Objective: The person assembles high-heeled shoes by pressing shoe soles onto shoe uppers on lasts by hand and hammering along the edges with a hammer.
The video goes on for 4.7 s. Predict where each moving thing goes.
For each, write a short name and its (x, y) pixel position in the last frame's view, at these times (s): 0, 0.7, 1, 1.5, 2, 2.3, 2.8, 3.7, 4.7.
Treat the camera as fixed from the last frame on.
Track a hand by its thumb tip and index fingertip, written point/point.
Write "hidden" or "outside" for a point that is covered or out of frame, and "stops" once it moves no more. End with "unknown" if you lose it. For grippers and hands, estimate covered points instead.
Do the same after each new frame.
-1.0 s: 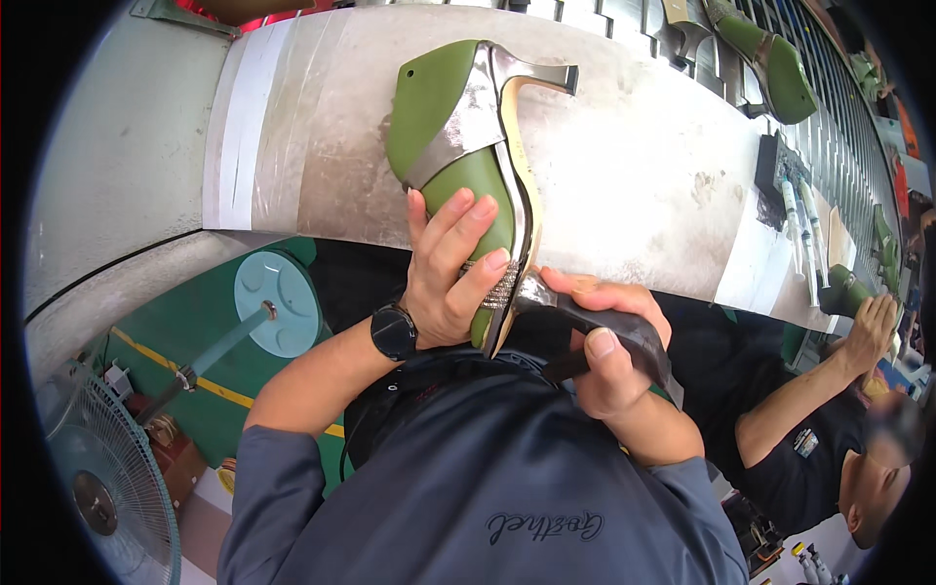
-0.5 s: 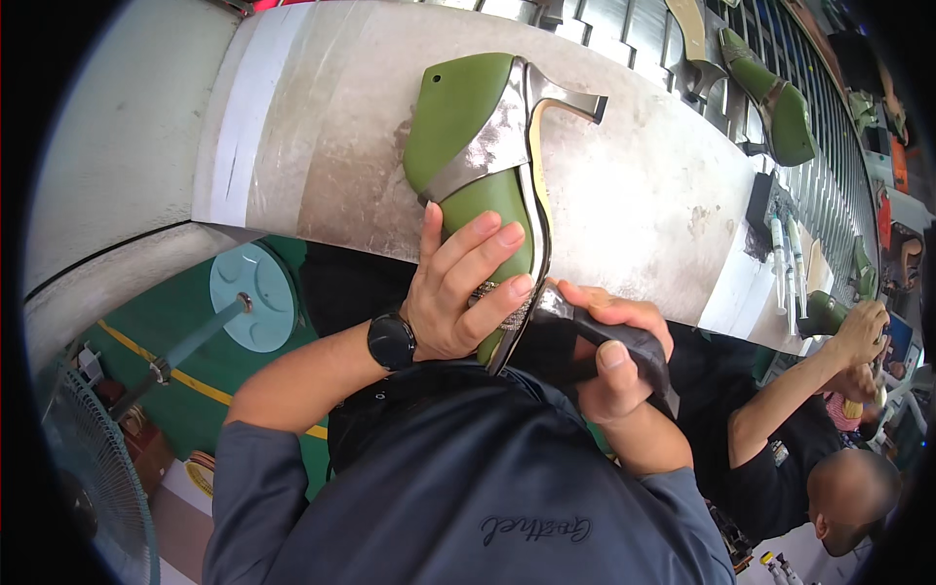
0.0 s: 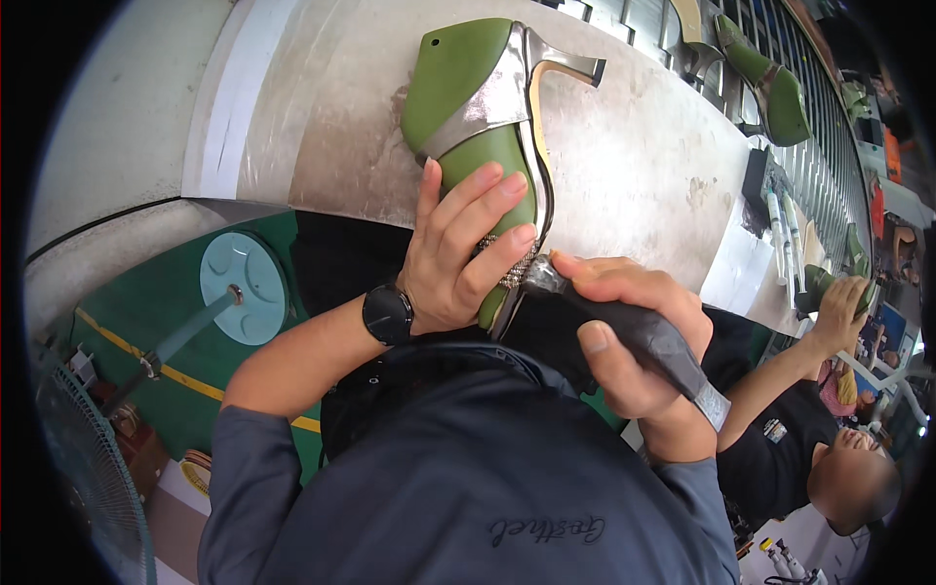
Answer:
silver high-heeled shoe on green last: (483, 152) (487, 155) (483, 156) (484, 157) (485, 171) (480, 161) (481, 148) (479, 146) (421, 163)
dark metal cobbler's hammer: (632, 331) (619, 343) (637, 320) (669, 194) (642, 128) (636, 80) (653, 124) (652, 276) (668, 183)
left hand: (518, 249)/(529, 229) (513, 252)/(519, 234) (512, 259)/(521, 246) (518, 257)/(526, 249) (526, 279)/(529, 264) (521, 264)/(523, 251) (520, 249)/(515, 227) (531, 248)/(509, 201) (228, 233)/(294, 145)
right hand: (579, 319)/(588, 277) (569, 339)/(589, 288) (584, 319)/(597, 271) (618, 199)/(599, 181) (595, 110)/(583, 101) (575, 80)/(565, 85) (596, 108)/(579, 119) (643, 259)/(642, 220) (640, 145)/(554, 133)

